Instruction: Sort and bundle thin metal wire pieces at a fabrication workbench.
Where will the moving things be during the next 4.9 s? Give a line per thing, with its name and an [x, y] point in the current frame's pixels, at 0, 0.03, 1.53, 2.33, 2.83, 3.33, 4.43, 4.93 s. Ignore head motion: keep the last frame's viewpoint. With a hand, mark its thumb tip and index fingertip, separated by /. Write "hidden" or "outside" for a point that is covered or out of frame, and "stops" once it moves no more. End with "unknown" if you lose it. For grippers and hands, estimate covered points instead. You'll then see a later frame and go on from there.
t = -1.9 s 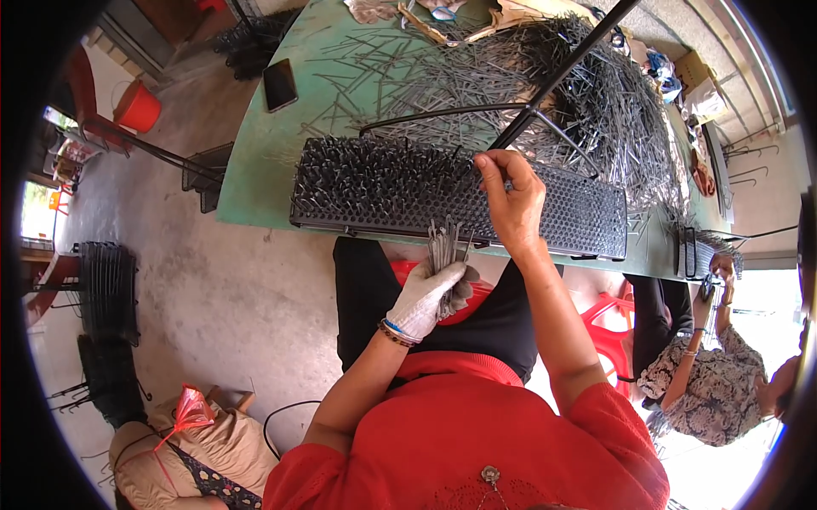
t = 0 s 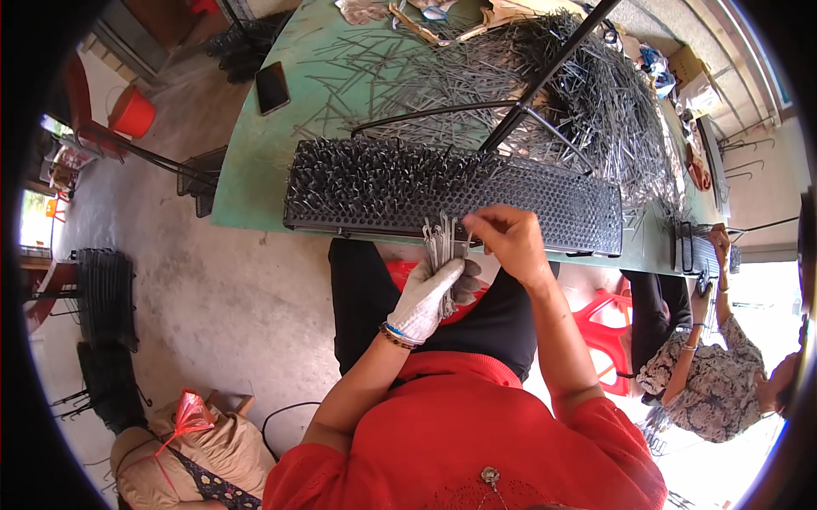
right hand: [468, 220]/[470, 220] [473, 215]/[474, 214] [464, 221]/[469, 214] [478, 176]/[481, 167] [469, 183]/[472, 173] [465, 188]/[469, 175] [464, 192]/[461, 177] [471, 192]/[470, 178]

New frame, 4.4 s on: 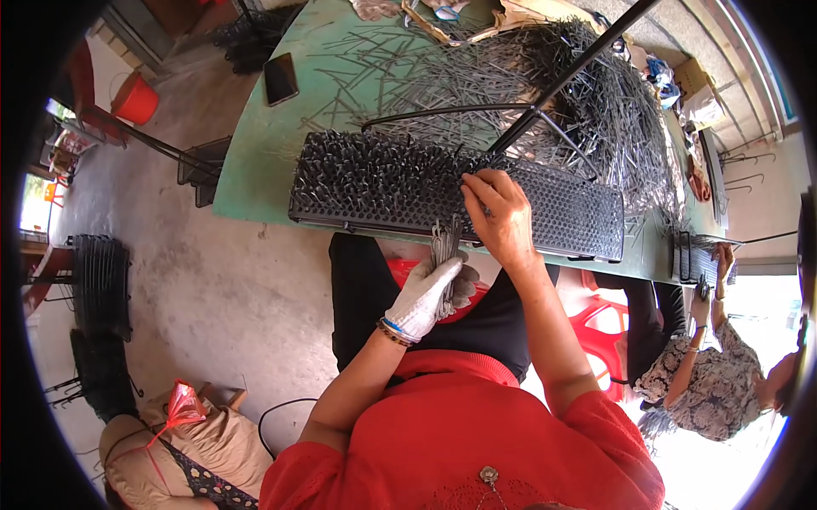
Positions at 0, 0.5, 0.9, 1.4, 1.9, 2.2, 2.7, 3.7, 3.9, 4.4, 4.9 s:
bundle of thin metal wires: [444, 250] [444, 250] [443, 249] [435, 248] [418, 254] [422, 254] [423, 255] [427, 252] stops
thin metal wire piece: hidden hidden hidden [455, 235] [448, 197] hidden hidden hidden hidden hidden hidden
right hand: [472, 191]/[470, 176] [479, 192]/[478, 178] [484, 195]/[485, 185] [465, 214]/[462, 213] [475, 176]/[473, 173] [454, 181]/[460, 171] [443, 193]/[439, 181] [475, 172]/[478, 163] [475, 173]/[478, 163] [447, 190]/[448, 178] [443, 192]/[444, 183]

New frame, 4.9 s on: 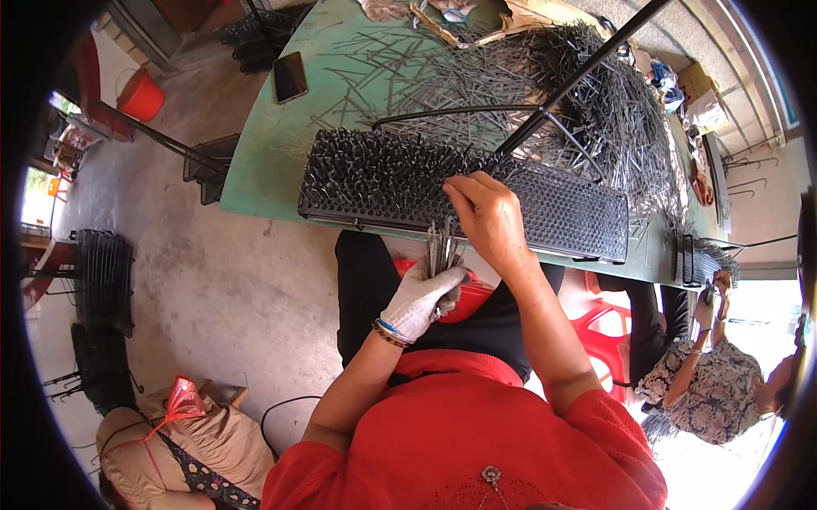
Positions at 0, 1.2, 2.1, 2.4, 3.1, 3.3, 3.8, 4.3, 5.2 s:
right hand: [452, 191]/[453, 182] [488, 188]/[486, 189] [462, 186]/[466, 174] [461, 212]/[463, 208] [479, 163]/[478, 164] [463, 162]/[465, 158] [457, 174]/[461, 166] [439, 196]/[440, 185] [467, 174]/[469, 165]

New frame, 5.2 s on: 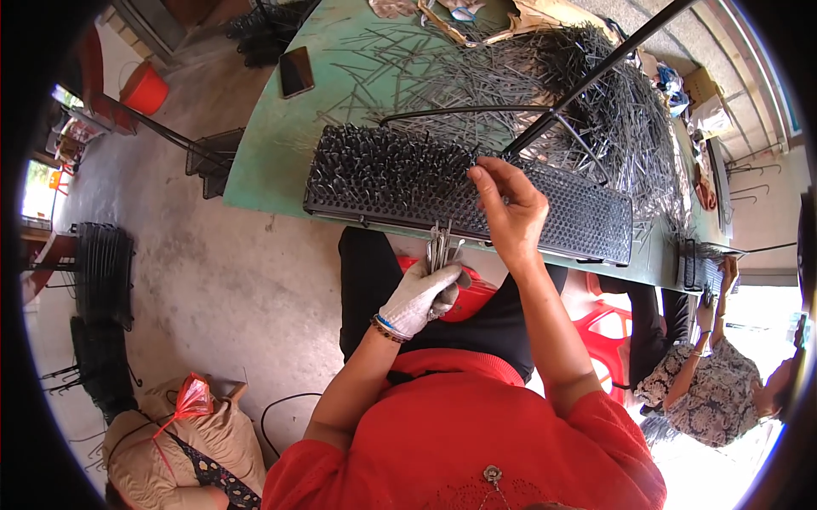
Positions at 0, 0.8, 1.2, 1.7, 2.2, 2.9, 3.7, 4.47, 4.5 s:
bundle of thin metal wires: [439, 254] [441, 252] [448, 253] [448, 251] [448, 252] [456, 255] [448, 251] [463, 247] [462, 247]
left hand: [454, 268]/[459, 272] [456, 267]/[461, 267] [463, 270]/[473, 265] [461, 267]/[469, 268] [459, 265]/[465, 264] [468, 272]/[475, 269] [460, 266]/[469, 265] [474, 260]/[479, 266] [473, 260]/[478, 265]
right hand: [475, 173]/[477, 164] [454, 191]/[458, 180] [461, 221]/[464, 215] [487, 176]/[491, 173] [465, 189]/[470, 183] [469, 185]/[467, 175] [483, 197]/[476, 181] [518, 180]/[517, 177] [514, 178]/[514, 176]

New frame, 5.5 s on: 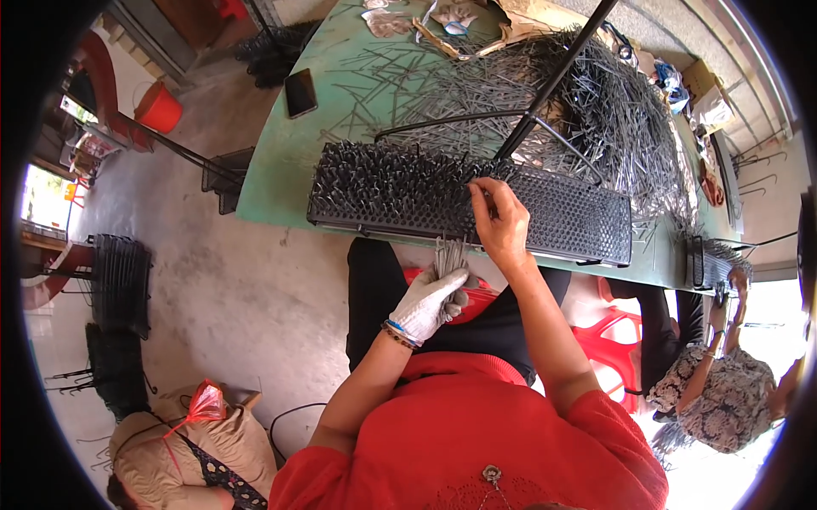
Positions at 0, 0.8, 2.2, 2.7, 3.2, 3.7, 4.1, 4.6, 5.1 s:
bundle of thin metal wires: [449, 261] [445, 261] [440, 255] [443, 258] [441, 260] [438, 258] [434, 252] stops
thin metal wire piece: hidden hidden hidden hidden hidden hidden [452, 243] [454, 232] [435, 200]
left hand: [461, 272]/[463, 272] [458, 269]/[460, 270] [450, 266]/[455, 259] [446, 267]/[456, 265] [452, 269]/[458, 269] [450, 269]/[455, 270] [446, 262]/[451, 260] [434, 261]/[442, 262] [439, 264]/[447, 263]
right hand: [474, 191]/[479, 184] [472, 198]/[472, 187] [469, 227]/[473, 219] [474, 195]/[481, 181] [470, 192]/[478, 179] [458, 200]/[458, 193] [455, 227]/[459, 215] [464, 201]/[466, 199] [455, 178]/[462, 172]

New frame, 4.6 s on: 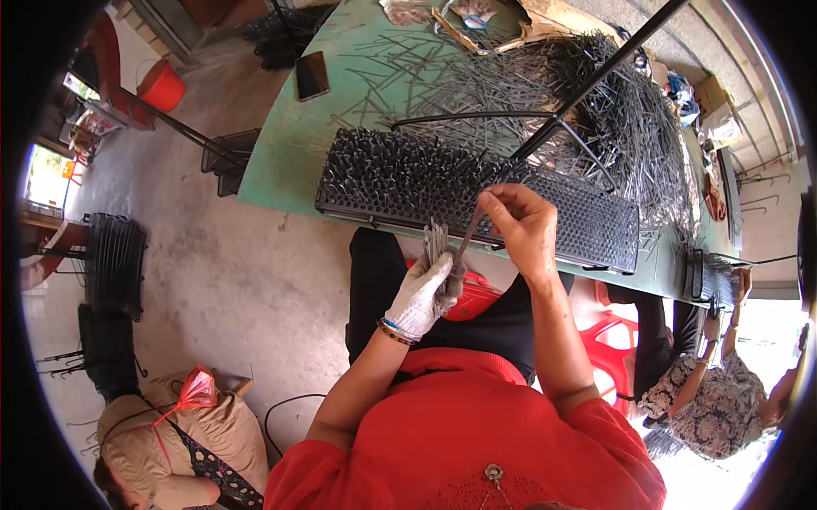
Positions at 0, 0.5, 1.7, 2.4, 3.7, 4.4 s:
thin metal wire piece: [470, 229] [453, 196] hidden hidden hidden hidden
left hand: [445, 257]/[453, 259] [450, 261]/[457, 260] [449, 265]/[458, 262] [457, 268]/[465, 270] [459, 269]/[469, 270] [457, 262]/[471, 266]
right hand: [482, 199]/[483, 197] [476, 175]/[483, 169] [455, 186]/[461, 176] [445, 186]/[450, 177] [462, 208]/[468, 198] [475, 217]/[472, 217]

